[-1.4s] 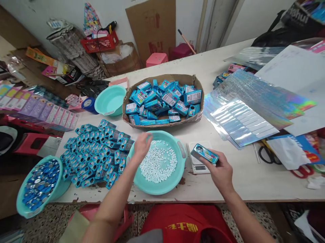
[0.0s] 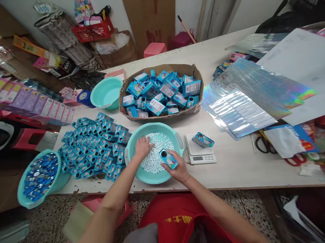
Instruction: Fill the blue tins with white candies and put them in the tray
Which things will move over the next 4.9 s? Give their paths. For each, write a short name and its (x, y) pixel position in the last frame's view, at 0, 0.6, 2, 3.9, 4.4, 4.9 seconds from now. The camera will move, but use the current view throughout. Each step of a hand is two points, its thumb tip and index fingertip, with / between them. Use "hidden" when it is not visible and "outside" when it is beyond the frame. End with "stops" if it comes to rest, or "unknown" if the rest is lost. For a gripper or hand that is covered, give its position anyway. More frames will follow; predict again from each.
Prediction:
blue tin: (168, 159) (169, 152) (161, 154) (169, 144) (165, 149) (159, 158)
right hand: (163, 164)/(166, 151) (165, 154)/(170, 147) (155, 159)/(156, 150) (165, 147)/(169, 139) (161, 153)/(163, 145) (156, 160)/(155, 152)

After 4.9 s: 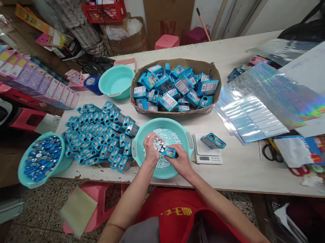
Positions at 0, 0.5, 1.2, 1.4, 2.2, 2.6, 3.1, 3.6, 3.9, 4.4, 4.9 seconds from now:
blue tin: (213, 141) (213, 141) (213, 141) (213, 141) (213, 141) (219, 141) (107, 156) (107, 161) (107, 164) (107, 164) hidden
blue tin: (169, 153) (172, 151) (175, 150) (176, 151) (189, 170) (224, 175) (216, 144) (215, 141) (215, 141) (218, 141) (181, 153)
handful of white candies: (159, 144) (162, 142) (167, 142) (169, 143) hidden hidden hidden hidden hidden (161, 158) (172, 145)
left hand: (157, 132)/(156, 136) (160, 128)/(161, 135) (165, 129)/(163, 131) (166, 130)/(165, 132) (172, 139)/(169, 135) (215, 141)/(221, 137) (119, 151)/(108, 147) unknown
right hand: (167, 154)/(167, 147) (170, 152)/(170, 145) (174, 153)/(173, 146) (175, 154)/(174, 147) (188, 176)/(190, 164) (222, 176)/(225, 171) (213, 146)/(225, 141) (235, 153)/(234, 152) (236, 155)/(235, 154) (218, 142)/(223, 138) (181, 155)/(182, 147)

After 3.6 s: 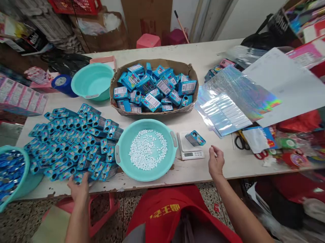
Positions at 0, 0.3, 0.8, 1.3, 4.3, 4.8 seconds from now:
blue tin: (196, 138) (196, 138) (198, 138) (165, 154) (195, 140) (195, 140)
blue tin: hidden hidden hidden hidden (166, 148) (156, 154)
handful of white candies: hidden hidden (146, 162) (153, 148) hidden (142, 150)
right hand: (212, 148)/(212, 146) (213, 150)/(213, 148) (197, 139)/(202, 135) (164, 156)/(164, 148) (162, 152)/(168, 147) (154, 156)/(155, 150)

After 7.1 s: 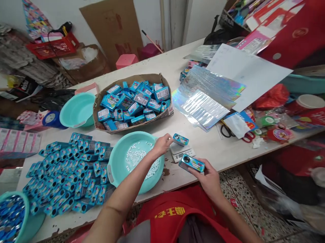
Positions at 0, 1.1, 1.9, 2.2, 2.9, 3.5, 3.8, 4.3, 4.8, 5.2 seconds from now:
blue tin: (180, 140) outside (66, 220) stops
blue tin: (192, 164) (173, 160) (154, 152) (153, 151) (143, 168) (143, 165) (143, 164) (143, 165) (149, 162) (183, 143)
handful of white candies: hidden hidden hidden hidden (128, 169) (128, 166) (129, 165) (127, 162) hidden hidden
left hand: (174, 139)/(172, 142) outside (160, 160)/(159, 155) (152, 179)/(151, 178) (124, 159)/(124, 161) (121, 154)/(124, 155) (121, 154)/(124, 155) (121, 151)/(124, 153) (125, 151)/(130, 155) (137, 163)/(137, 158)
right hand: (190, 167)/(193, 160) (167, 161)/(175, 153) (150, 156)/(157, 149) (149, 154)/(154, 147) (139, 173)/(138, 167) (140, 171)/(140, 163) (140, 169)/(139, 163) (140, 168)/(140, 161) (145, 167)/(146, 159) (180, 146)/(185, 140)

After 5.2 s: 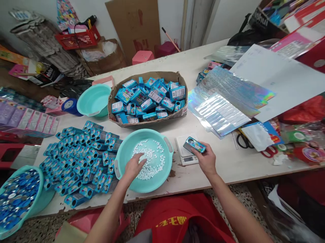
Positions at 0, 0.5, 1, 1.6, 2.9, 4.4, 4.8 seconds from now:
blue tin: (149, 116) (152, 115) (146, 128) (165, 175) (164, 165) (150, 164) (152, 163)
handful of white candies: hidden hidden hidden hidden (150, 165) (139, 160) (141, 159)
left hand: (145, 158)/(144, 153) (152, 118)/(154, 113) (141, 129)/(139, 130) (153, 157)/(154, 159) (152, 157)/(153, 159) (137, 148)/(138, 151) (140, 146)/(141, 148)
right hand: (192, 148)/(198, 143) (206, 159)/(212, 152) (181, 154)/(182, 147) (163, 180)/(166, 169) (164, 164)/(167, 158) (148, 168)/(150, 160) (150, 167)/(151, 160)

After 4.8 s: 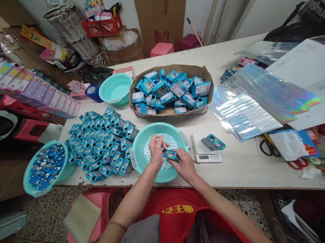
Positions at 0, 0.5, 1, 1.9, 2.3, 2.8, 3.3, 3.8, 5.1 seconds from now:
blue tin: (171, 155) (174, 155) (176, 150) (166, 157) (165, 159) (168, 157) (170, 155) (183, 164) (205, 144)
handful of white candies: (163, 148) hidden hidden (152, 150) (154, 151) (159, 149) (161, 150) hidden (166, 143)
left hand: (163, 136)/(162, 138) (154, 132)/(155, 134) (179, 163)/(177, 165) (150, 139)/(151, 144) (152, 139)/(153, 144) (154, 135)/(156, 143) (158, 135)/(161, 143) (151, 137)/(150, 144) (165, 128)/(165, 139)
right hand: (169, 158)/(170, 152) (172, 158)/(174, 151) (175, 152)/(177, 147) (165, 160)/(167, 154) (164, 160)/(165, 155) (166, 160)/(167, 154) (168, 159)/(168, 152) (183, 169)/(186, 159) (202, 148)/(206, 140)

